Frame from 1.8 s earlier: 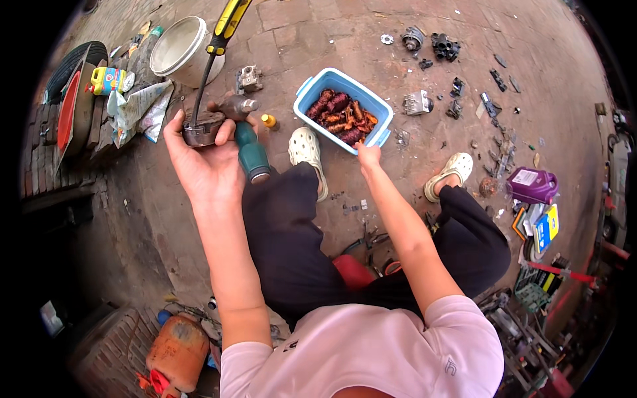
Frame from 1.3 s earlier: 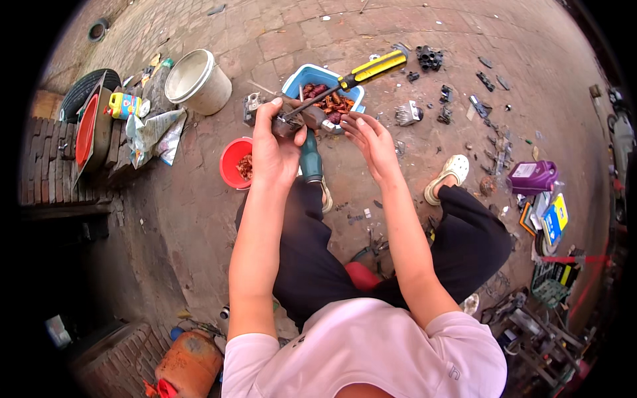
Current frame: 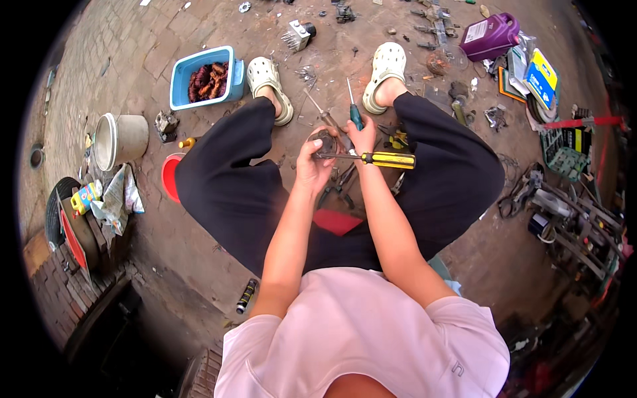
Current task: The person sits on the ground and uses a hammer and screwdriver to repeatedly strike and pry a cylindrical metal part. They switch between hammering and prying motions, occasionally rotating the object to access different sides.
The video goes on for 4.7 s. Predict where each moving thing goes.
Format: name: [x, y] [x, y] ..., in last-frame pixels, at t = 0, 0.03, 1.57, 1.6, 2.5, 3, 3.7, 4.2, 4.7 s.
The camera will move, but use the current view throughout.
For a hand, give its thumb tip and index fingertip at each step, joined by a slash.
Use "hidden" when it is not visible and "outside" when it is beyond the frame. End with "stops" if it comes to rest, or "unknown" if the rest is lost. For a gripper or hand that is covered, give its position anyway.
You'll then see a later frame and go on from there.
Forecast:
cylindrical metal part: [322, 145] [324, 144] [322, 158] [320, 153] [316, 105] [307, 91] [298, 82] [300, 103] [297, 105]
yellow and black screwdriver: [370, 158] [371, 159] [392, 120] [385, 111] [342, 87] [341, 84] [329, 65] [333, 89] [331, 97]
brown-handled screwdriver: [327, 118] [328, 118] [447, 168] [448, 173] [192, 203] [336, 112] [323, 124] [333, 110] [309, 104]
left hand: [315, 141]/[333, 132] [319, 141]/[337, 134] [292, 153]/[334, 145] [289, 148]/[328, 141] [311, 97]/[309, 103] [308, 82]/[305, 88] [292, 75]/[295, 81] [298, 92]/[293, 102] [294, 104]/[291, 103]
right hand: [347, 122]/[359, 116] [347, 121]/[361, 116] [456, 137]/[444, 109] [454, 140]/[455, 105] [288, 259]/[267, 238] [328, 111]/[333, 108] [319, 126]/[325, 128] [324, 103]/[325, 108] [305, 106]/[308, 100]

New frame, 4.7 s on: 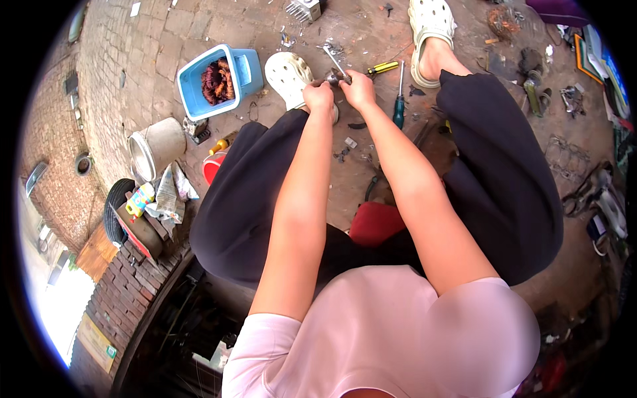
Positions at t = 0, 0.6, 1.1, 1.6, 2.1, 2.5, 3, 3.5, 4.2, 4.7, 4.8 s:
cylindrical metal part: [331, 80] [340, 70] [340, 75] [340, 68] [341, 76] stops
brown-handled screwdriver: [345, 77] [350, 62] [347, 72] [349, 65] [361, 61] [363, 97] [348, 108] [347, 104] [339, 110] [366, 113] [352, 106]
left hand: [326, 80]/[324, 79] [283, 16]/[281, 11] [328, 70]/[328, 65] [301, 73]/[305, 67] [317, 85]/[322, 80] [348, 125]/[348, 117] [342, 145]/[351, 128] [341, 147]/[356, 131] [339, 143]/[348, 120] [367, 117]/[363, 101] [363, 107]/[357, 95]
right hand: [341, 81]/[344, 72] [345, 73]/[349, 64] [344, 86]/[347, 69] [345, 80]/[341, 61] [351, 71]/[359, 58] [356, 94]/[363, 89] [352, 106]/[348, 101] [347, 105]/[344, 101] [343, 96]/[335, 100] [379, 106]/[372, 111] [392, 124]/[388, 129]

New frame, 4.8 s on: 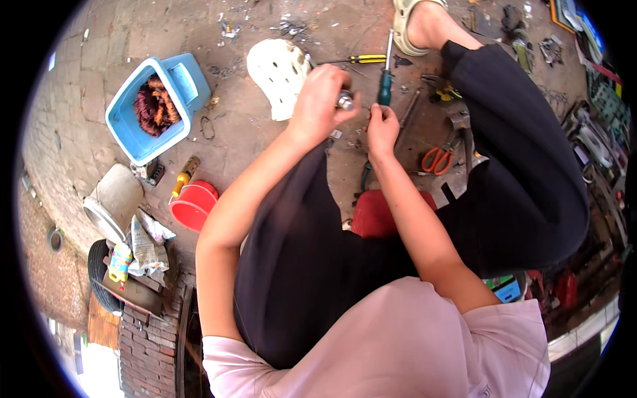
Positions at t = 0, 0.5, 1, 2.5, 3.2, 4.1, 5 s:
brown-handled screwdriver: [341, 98] [317, 81] [274, 78] [296, 93] [329, 114] [315, 104] [313, 104]
sledge hammer with dark handle: [464, 127] [464, 127] [460, 130] [374, 37] stops
left hand: [354, 95]/[348, 83] [337, 72]/[324, 70] [293, 61]/[282, 66] [318, 79]/[310, 78] [352, 104]/[355, 95] [345, 97]/[345, 88] [343, 95]/[343, 85]
right hand: [376, 103]/[371, 109] [447, 131]/[456, 137] [447, 128]/[458, 133] [341, 47]/[345, 49] stops

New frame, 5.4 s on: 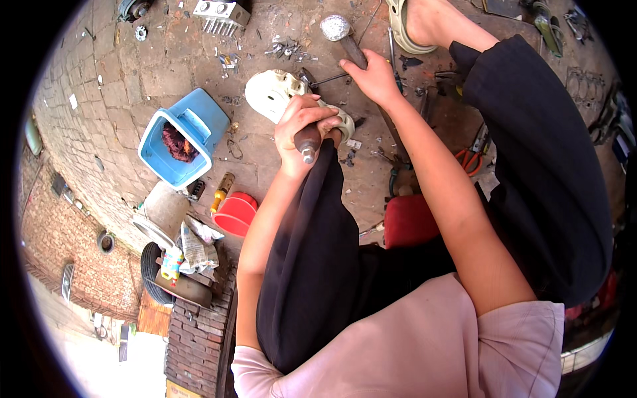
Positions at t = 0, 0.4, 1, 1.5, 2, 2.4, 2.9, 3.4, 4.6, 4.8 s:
brown-handled screwdriver: [308, 137] [306, 134] [309, 136] [318, 137] [351, 131] [355, 113] [346, 96] [352, 76] [371, 112] [370, 112]
sledge hammer with dark handle: [354, 55] [354, 55] [354, 54] [355, 55] [356, 54] [360, 48] [407, 85] [396, 141] [471, 124] [470, 124]
left hand: [340, 123]/[334, 115] [338, 119]/[332, 112] [337, 122]/[333, 111] [341, 120]/[343, 111] [364, 118]/[364, 108] [361, 101]/[357, 93] [348, 87]/[346, 78] [355, 75]/[356, 63] [397, 115]/[376, 107] [397, 116]/[374, 108]
right hand: [342, 62]/[351, 59] [342, 63]/[351, 58] [342, 63]/[352, 58] [342, 63]/[352, 59] [343, 63]/[353, 61] [347, 55]/[365, 62] [415, 98]/[404, 126] [405, 167]/[406, 160] [472, 154]/[451, 167] [469, 154]/[450, 165]

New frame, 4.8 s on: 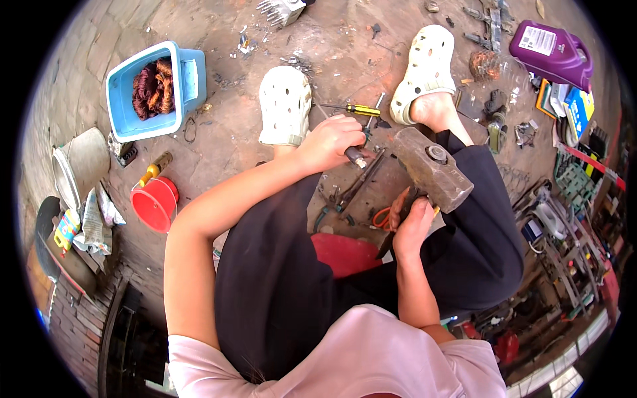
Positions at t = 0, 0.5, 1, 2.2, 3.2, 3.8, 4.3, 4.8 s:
yellow and black screwdriver: [350, 107] [350, 107] [350, 107] [350, 107] [350, 107] [350, 107] [350, 107] [365, 88]
brown-handled screwdriver: [347, 147] [344, 148] [335, 134] [336, 147] [335, 134] [340, 132] [340, 159] [342, 167]
sledge hammer with dark handle: [428, 176] [430, 171] [427, 201] [451, 206] [353, 160] [352, 161] [347, 167] [349, 129]
left hand: [366, 158]/[353, 145] [364, 155]/[348, 144] [354, 131]/[339, 132] [353, 149]/[339, 145] [353, 128]/[336, 130] [354, 135]/[347, 131] [357, 156]/[341, 154] [357, 170]/[343, 168]
right hand: [426, 194]/[401, 204] [414, 193]/[398, 190] [410, 214]/[398, 205] [434, 201]/[408, 208] [354, 164]/[360, 179] [355, 162]/[361, 178] [353, 120]/[357, 104] [324, 96]/[318, 72]

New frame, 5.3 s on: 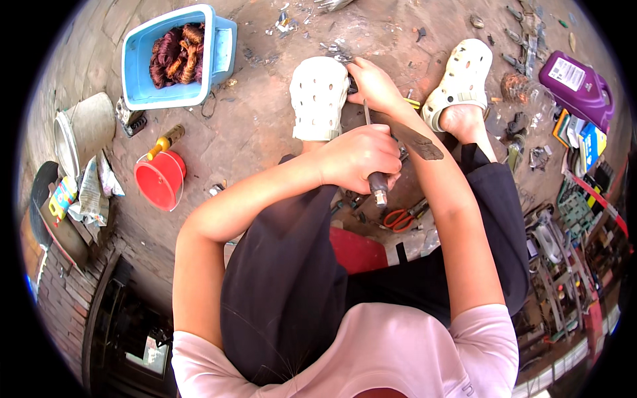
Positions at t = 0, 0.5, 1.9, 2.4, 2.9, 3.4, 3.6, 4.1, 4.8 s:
cylindrical metal part: [352, 84] [349, 84] [338, 93] [339, 91] [343, 93] [348, 92] [344, 103] hidden hidden
yellow and black screwdriver: [410, 102] [420, 104] [390, 109] [389, 115] [391, 116] [396, 117] [403, 120] stops
brown-handled screwdriver: [375, 173] [367, 169] [355, 182] [354, 165] [354, 154] [363, 145] [365, 149] [384, 137] [373, 112]
sledge hammer with dark handle: [403, 134] [403, 134] [403, 134] [403, 134] [403, 134] [403, 134] [403, 134] [369, 196] [385, 206]
left hand: [390, 182]/[381, 174] [383, 169]/[376, 164] [371, 173]/[364, 173] [370, 158]/[361, 157] [372, 149]/[361, 147] [380, 143]/[369, 142] [378, 152]/[370, 147] [387, 145]/[384, 137] [388, 116]/[377, 112]
right hand: [352, 95]/[350, 72] [354, 92]/[356, 67] [340, 99]/[339, 80] [340, 102]/[343, 80] [341, 103]/[344, 77] [350, 97]/[348, 76] [367, 116]/[375, 96] [379, 141]/[371, 148] [404, 209]/[392, 232]

